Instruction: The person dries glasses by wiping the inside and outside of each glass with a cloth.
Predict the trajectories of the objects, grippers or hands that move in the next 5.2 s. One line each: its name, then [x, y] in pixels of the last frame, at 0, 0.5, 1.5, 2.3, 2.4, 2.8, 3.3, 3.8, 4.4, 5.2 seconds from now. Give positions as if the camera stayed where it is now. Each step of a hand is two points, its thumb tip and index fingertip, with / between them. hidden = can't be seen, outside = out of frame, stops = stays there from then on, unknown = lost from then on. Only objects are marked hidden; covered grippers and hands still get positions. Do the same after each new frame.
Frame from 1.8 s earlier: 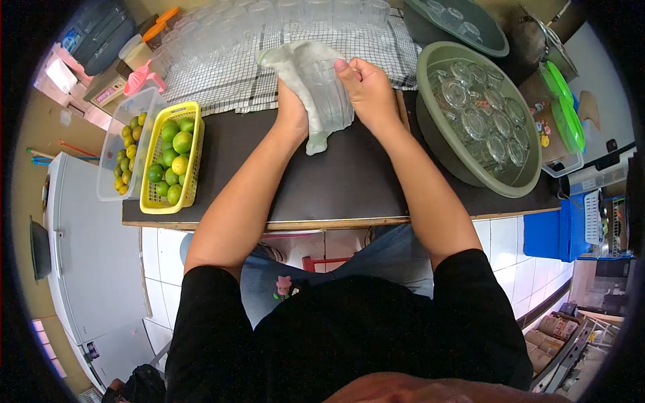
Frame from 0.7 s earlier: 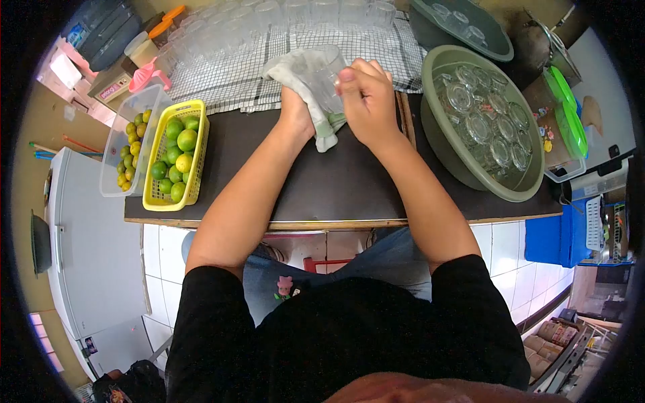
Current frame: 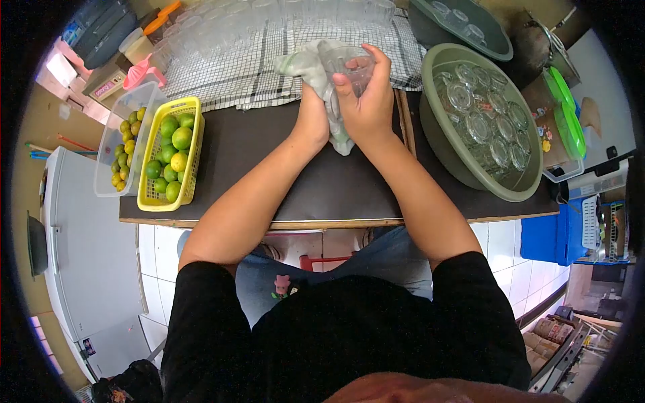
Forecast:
white cloth with green stripes: [314, 79] [313, 77] [316, 86] [277, 62] [278, 60] [291, 69] [343, 75] [335, 99] [322, 100] [323, 49]
clear ribbed mug with handle: [345, 71] [340, 79] [338, 77] [323, 113] [307, 132] [298, 145] stops
left hand: [312, 60]/[342, 55] [303, 53]/[339, 52] [307, 57]/[326, 59] [244, 47]/[277, 34] [238, 51]/[274, 36] [252, 45]/[289, 37] [313, 57]/[285, 55] [320, 74]/[321, 63] [302, 100]/[306, 90] [294, 60]/[291, 43]
right hand: [326, 78]/[364, 48] [319, 75]/[351, 55] [312, 85]/[357, 50] [320, 111]/[318, 70] [305, 148]/[293, 100] [328, 71]/[325, 61] [358, 60]/[351, 54] [349, 87]/[352, 71] [361, 110]/[355, 98] [368, 66]/[370, 59]

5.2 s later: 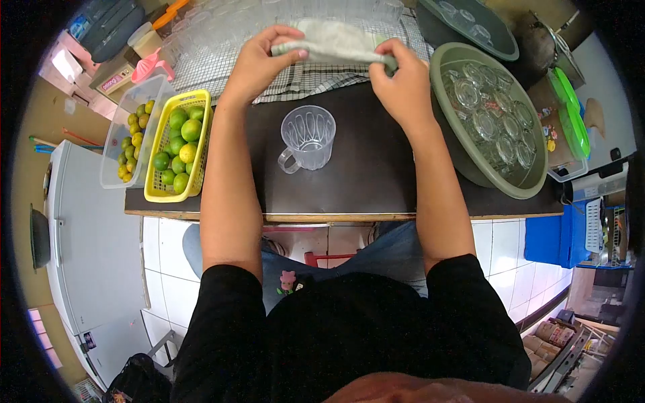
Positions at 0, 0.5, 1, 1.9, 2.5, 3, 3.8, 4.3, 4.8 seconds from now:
white cloth with green stripes: [335, 44] [332, 94] [318, 84] [340, 128] [369, 117] [357, 112] [349, 94] [344, 87] [345, 84]
clear ribbed mug with handle: [308, 138] [308, 138] [308, 138] [317, 154] [314, 99] [327, 67] [321, 64] [317, 63] [329, 65]
left hand: [305, 54]/[303, 38] [310, 83]/[301, 64] [295, 53]/[291, 64] [301, 124]/[335, 99] [313, 102]/[321, 69] [318, 46]/[312, 41] [322, 60]/[311, 46] [314, 55]/[307, 45] [332, 64]/[324, 44]
right hand: [378, 62]/[380, 55] [367, 80]/[374, 68] [333, 89]/[340, 82] [334, 125]/[324, 111] [348, 89]/[351, 78] [343, 80]/[341, 74] [349, 79]/[347, 62] [347, 88]/[344, 56] [343, 85]/[339, 68]

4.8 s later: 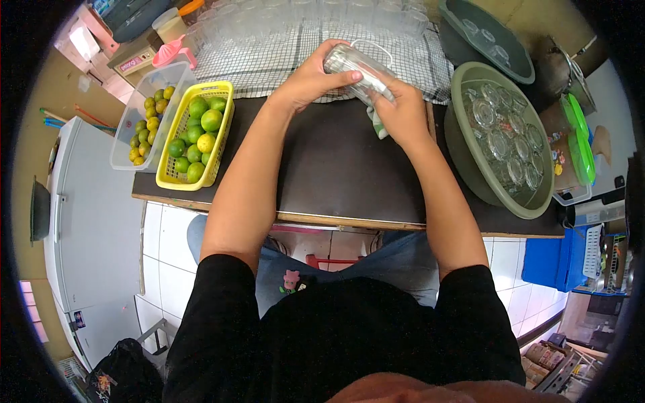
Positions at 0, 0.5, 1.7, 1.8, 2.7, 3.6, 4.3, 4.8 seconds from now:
white cloth with green stripes: [370, 93] [352, 88] [369, 97] [356, 89] [359, 77] [363, 89] [360, 85] [371, 82]
clear ribbed mug with handle: [357, 73] [343, 83] [357, 79] [350, 83] [334, 67] [348, 82] [350, 78] [357, 75]
left hand: [360, 72]/[352, 51] [321, 33]/[355, 53] [333, 45]/[351, 49] [317, 36]/[344, 41] [308, 41]/[327, 53] [321, 47]/[341, 50] [326, 42]/[347, 54] [329, 36]/[352, 34]
right hand: [369, 93]/[366, 76] [370, 105]/[352, 78] [362, 93]/[358, 78] [376, 103]/[359, 76] [362, 93]/[369, 56] [368, 93]/[363, 101] [364, 98]/[366, 74] [372, 89]/[363, 96]

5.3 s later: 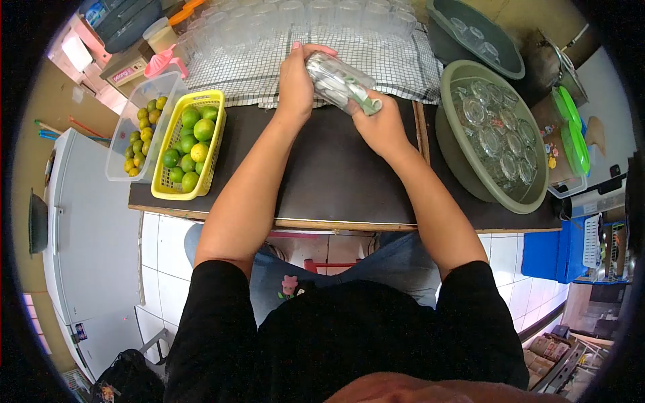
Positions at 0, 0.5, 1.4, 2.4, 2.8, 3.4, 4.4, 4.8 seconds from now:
white cloth with green stripes: [349, 89] [357, 84] [339, 82] [399, 77] [394, 76] [420, 71] [372, 84] [356, 123]
clear ribbed mug with handle: [339, 82] [345, 76] [305, 60] [370, 94] [364, 112] [385, 102] [346, 86] [296, 48]
left hand: [294, 43]/[334, 54] [307, 41]/[317, 35] [275, 34]/[292, 34] [351, 62]/[377, 71] [383, 104]/[383, 98] [389, 127]/[380, 86] [355, 97]/[340, 63] [318, 57]/[281, 43]
right hand: [343, 98]/[347, 92] [351, 95]/[344, 94] [363, 89]/[356, 99] [392, 82]/[404, 60] [401, 70]/[385, 85] [456, 73]/[415, 63] [357, 88]/[367, 88] [361, 84]/[352, 93]

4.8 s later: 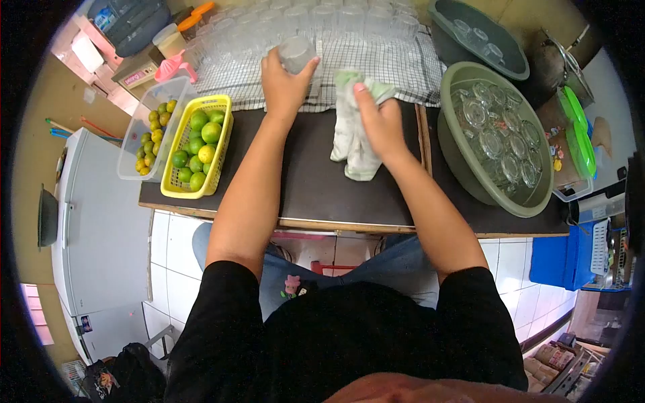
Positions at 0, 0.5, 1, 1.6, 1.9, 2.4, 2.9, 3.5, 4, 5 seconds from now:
white cloth with green stripes: [355, 126] [353, 129] [350, 124] [357, 104] [344, 95] [356, 105] [350, 78] [354, 57] [355, 171] [360, 164]
clear ribbed mug with handle: [296, 54] [289, 17] [293, 30] [293, 30] [293, 30] [293, 30] hidden hidden hidden hidden
left hand: [319, 62]/[283, 49] [314, 28]/[279, 24] [309, 28]/[270, 14] [350, 78]/[352, 87] [333, 66]/[335, 67] [349, 98]/[343, 85] [320, 63]/[313, 54] [297, 42]/[287, 29] [310, 210]/[309, 201] [404, 123]/[398, 116]
right hand: [359, 88]/[351, 97] [355, 87]/[347, 101] [380, 74]/[347, 84] [379, 77]/[372, 68] [394, 75]/[387, 67] [388, 79]/[381, 69] [405, 77]/[400, 59] [432, 61]/[435, 45] [401, 214]/[398, 202] [392, 229]/[391, 194]

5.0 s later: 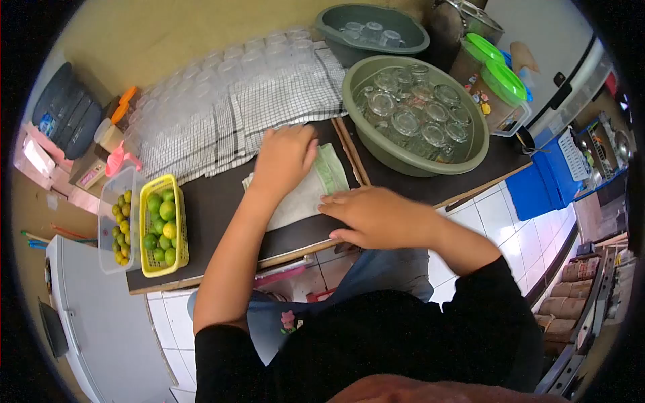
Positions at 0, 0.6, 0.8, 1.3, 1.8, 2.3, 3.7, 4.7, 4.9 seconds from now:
white cloth with green stripes: [307, 189] [307, 189] [307, 189] [307, 189] [307, 189] [307, 189] [308, 115] [292, 123] [304, 148]
clear ribbed mug with handle: hidden hidden hidden [363, 12] [263, 110] [238, 108] [289, 131] [273, 133] [295, 125]
left hand: [316, 143]/[310, 139] [334, 151]/[327, 149] [331, 152]/[325, 148] [329, 145]/[323, 139] [227, 100]/[276, 99] [212, 100]/[246, 94] [288, 126]/[287, 121] [264, 124]/[260, 117] [231, 120]/[254, 113]
right hand: [339, 237]/[328, 207] [335, 21]/[334, 13] [336, 38]/[338, 38] [358, 6]/[372, 1] [264, 112]/[269, 108] [284, 183]/[283, 157] [312, 96]/[285, 101] [278, 118]/[278, 104] [308, 89]/[277, 110]

